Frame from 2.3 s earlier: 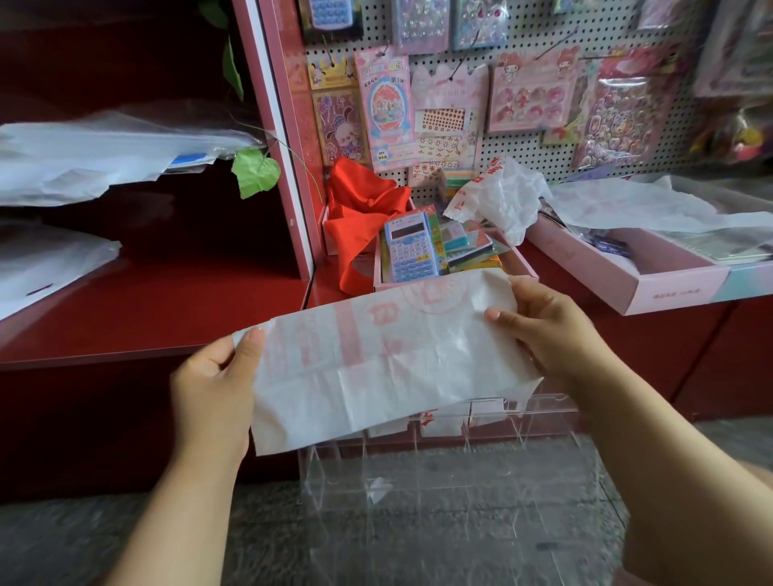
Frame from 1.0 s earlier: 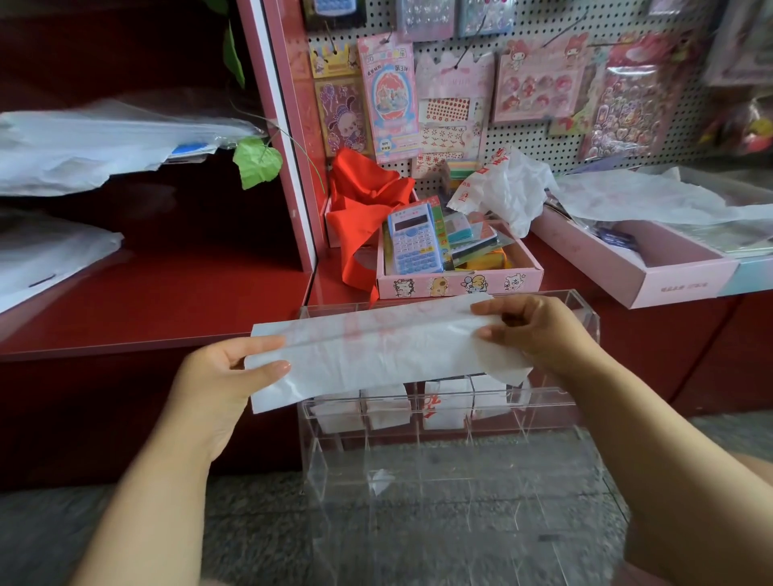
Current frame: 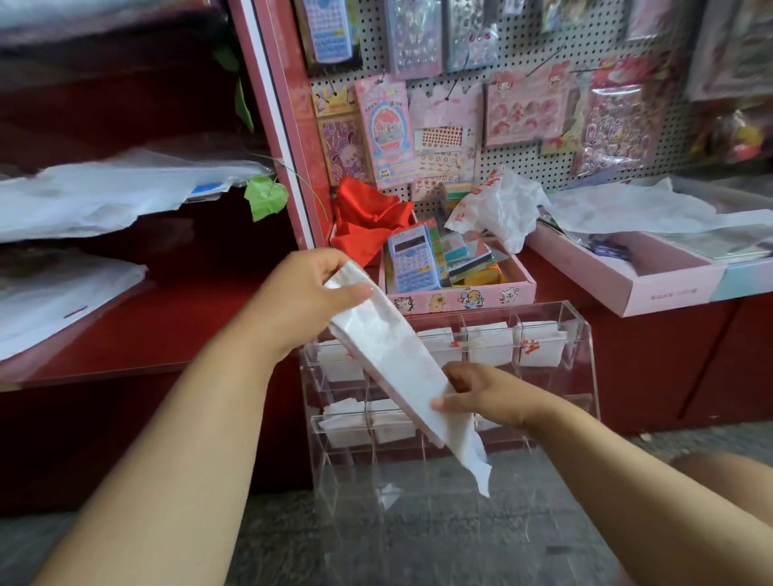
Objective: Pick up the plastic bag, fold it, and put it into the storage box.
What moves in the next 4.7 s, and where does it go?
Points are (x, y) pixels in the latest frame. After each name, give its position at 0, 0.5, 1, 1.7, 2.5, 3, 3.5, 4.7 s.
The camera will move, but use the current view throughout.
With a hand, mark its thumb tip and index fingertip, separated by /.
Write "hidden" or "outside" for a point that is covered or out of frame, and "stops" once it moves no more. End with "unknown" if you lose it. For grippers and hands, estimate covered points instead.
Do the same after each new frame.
white plastic bag with faint red print: (405, 362) (439, 345) (409, 330) (434, 344) (450, 371) (456, 372) (446, 372) (403, 314)
left hand: (369, 291)/(368, 290) (438, 308)/(431, 306) (390, 268)/(394, 281) (432, 333)/(414, 356) (426, 307)/(430, 331) (423, 314)/(430, 302) (422, 328)/(430, 299) (400, 337)/(400, 341)
right hand: (428, 403)/(431, 395) (427, 353)/(428, 351) (410, 395)/(422, 395) (437, 327)/(431, 334) (462, 307)/(449, 314) (467, 306)/(467, 320) (449, 326)/(439, 321) (451, 314)/(409, 370)

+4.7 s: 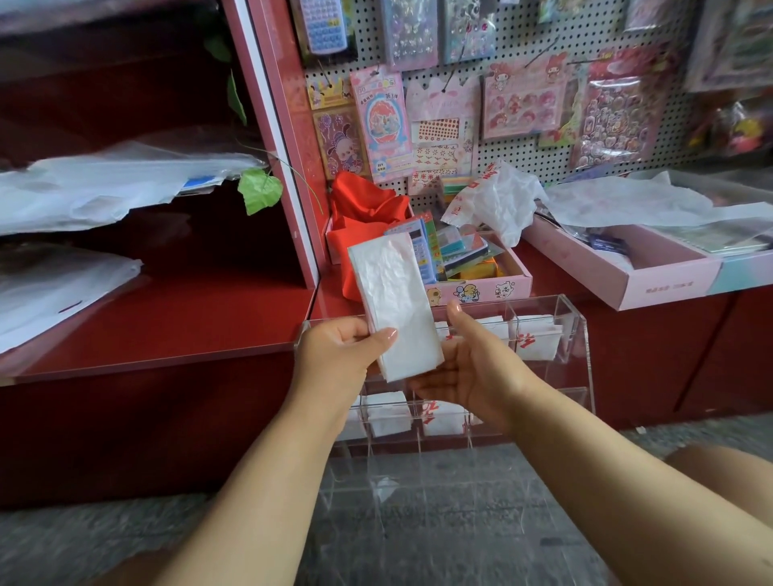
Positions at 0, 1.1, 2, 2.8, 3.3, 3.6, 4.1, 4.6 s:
white plastic bag with faint red print: (396, 308) (392, 337) (414, 333) (422, 346) (437, 351) (455, 349) (486, 351) (491, 385)
left hand: (393, 331)/(393, 335) (392, 343)/(388, 348) (397, 356)/(399, 371) (410, 360)/(405, 387) (422, 367)/(404, 352) (447, 333)/(443, 321) (474, 340)/(476, 342) (476, 369)/(479, 376)
right hand: (444, 307)/(403, 364) (407, 366)/(419, 318) (427, 344)/(416, 340) (434, 327)/(448, 336) (445, 328)/(458, 315) (460, 331)/(466, 319) (499, 333)/(493, 334) (500, 368)/(502, 366)

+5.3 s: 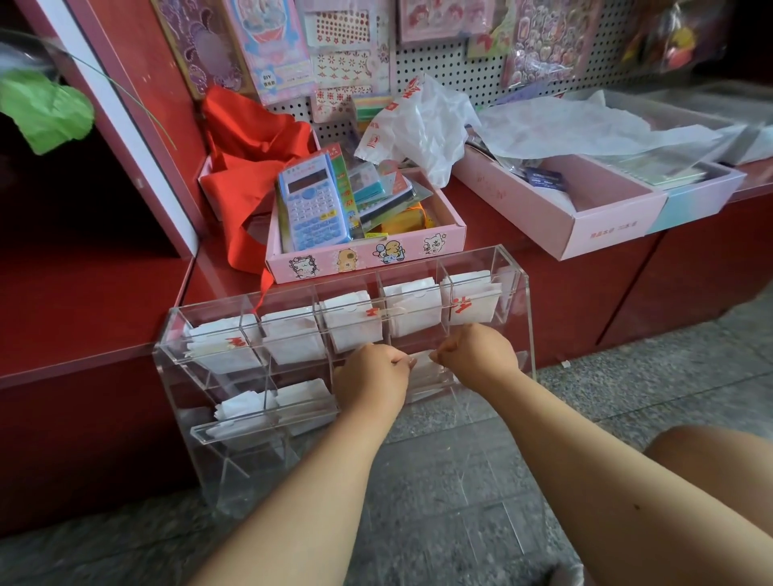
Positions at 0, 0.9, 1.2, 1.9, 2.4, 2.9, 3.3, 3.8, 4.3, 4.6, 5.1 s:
white plastic bag with bold red print: (419, 128) (419, 128) (419, 128) (419, 128) (416, 118) (406, 91) (440, 193) (395, 246) (384, 300) (371, 315) (335, 331)
left hand: (410, 350)/(410, 363) (369, 242)/(368, 240) (374, 254)/(363, 248) (374, 251)/(362, 247) (374, 250)/(364, 246) (368, 243)/(354, 233) (304, 194)/(375, 192) (238, 268)/(307, 262) (239, 356)/(296, 317) (218, 276)/(249, 266) (84, 282)/(134, 280)
right hand: (431, 351)/(437, 360) (448, 218)/(450, 253) (445, 167)/(448, 185) (416, 165)/(425, 174) (429, 164)/(425, 172) (402, 109)/(403, 96) (377, 243)/(374, 259) (501, 253)/(497, 281) (456, 269)/(435, 272) (431, 270)/(410, 282) (460, 287)/(447, 292)

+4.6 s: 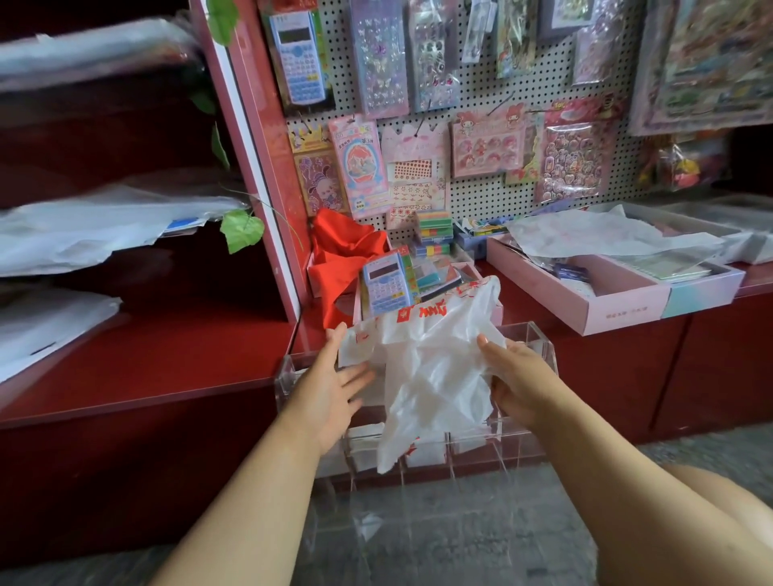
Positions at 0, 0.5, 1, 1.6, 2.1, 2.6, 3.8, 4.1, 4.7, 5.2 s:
white plastic bag with bold red print: (429, 362) (404, 371) (378, 386) (359, 377) (349, 380) (337, 379) (347, 376) (345, 401) (393, 405) (397, 400)
left hand: (342, 325)/(354, 322) (267, 325)/(284, 328) (227, 339)/(235, 332) (200, 337)/(207, 331) (189, 331)/(197, 322) (179, 327)/(187, 320) (197, 318)/(208, 332) (266, 297)/(271, 310) (335, 356)/(315, 371) (310, 352)/(301, 367)
right hand: (471, 329)/(457, 340) (488, 337)/(483, 346) (491, 316)/(469, 325) (469, 352)/(481, 343) (479, 355)/(470, 354) (472, 392)/(455, 368) (496, 333)/(496, 336) (458, 332)/(476, 310) (401, 298)/(409, 316) (457, 282)/(454, 301)

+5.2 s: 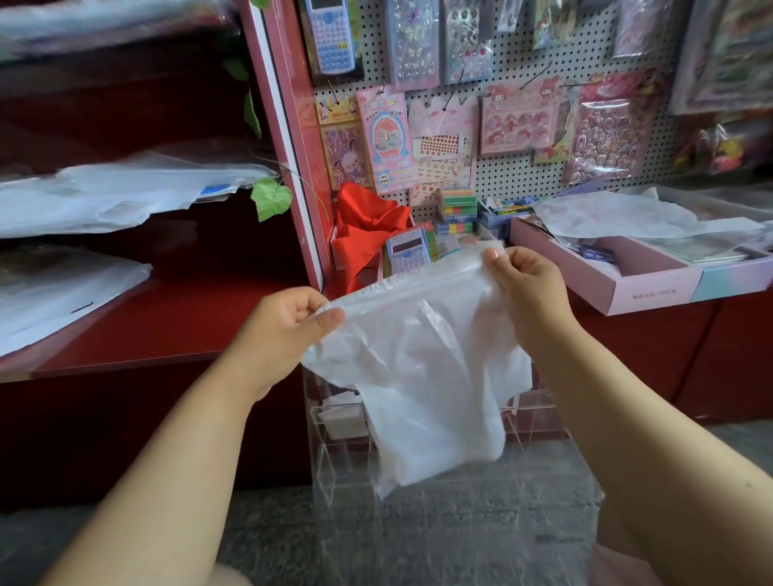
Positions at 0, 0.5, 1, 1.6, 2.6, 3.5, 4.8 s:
white plastic bag with bold red print: (423, 362) (415, 341) (381, 314) (372, 317) (350, 333) (353, 354) (397, 385)
left hand: (342, 312)/(333, 325) (332, 259)/(345, 248) (271, 242)/(287, 239) (267, 257)/(273, 256) (281, 235)/(279, 240) (252, 251)/(269, 266) (299, 351)/(311, 350)
right hand: (486, 252)/(482, 271) (451, 260)/(463, 268) (452, 307)/(464, 290) (449, 348)/(452, 349) (477, 412)/(489, 411) (468, 329)/(433, 319) (464, 327)/(453, 330)

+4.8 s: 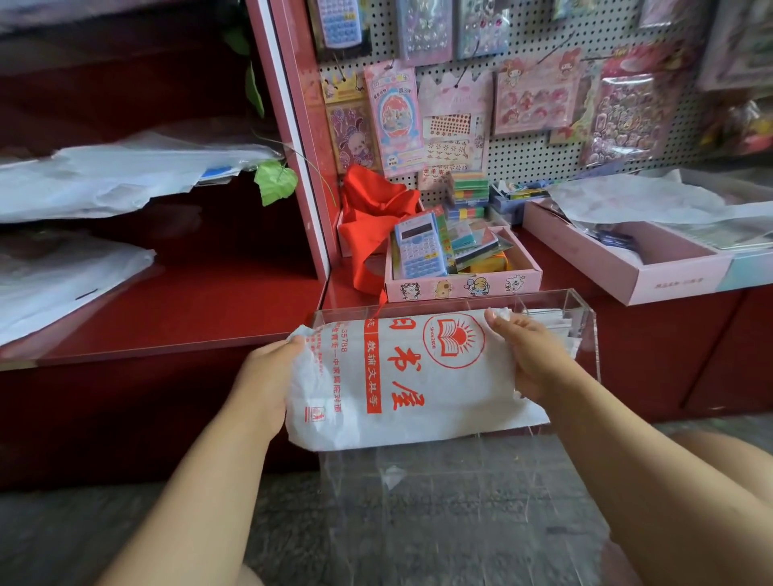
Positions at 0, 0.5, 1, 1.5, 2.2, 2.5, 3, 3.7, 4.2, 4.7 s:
white plastic bag with bold red print: (408, 377) (401, 370) (400, 361) (392, 353) (390, 354) (387, 359) (380, 356) (393, 354) (424, 345) (429, 328)
left hand: (306, 342)/(318, 341) (281, 328)/(294, 330) (279, 329)/(278, 325) (288, 339)/(287, 325) (279, 344)/(282, 337) (306, 379)/(308, 353) (296, 376)/(296, 347) (302, 306)/(303, 308) (411, 258)/(387, 224) (421, 301)/(422, 301)
right hand: (479, 318)/(466, 321) (482, 322)/(473, 329) (494, 305)/(500, 317) (486, 319)/(476, 294) (475, 330)/(482, 325) (470, 337)/(465, 322) (467, 351)/(457, 325) (471, 367)/(468, 376) (426, 354)/(427, 368) (437, 342)/(437, 353)

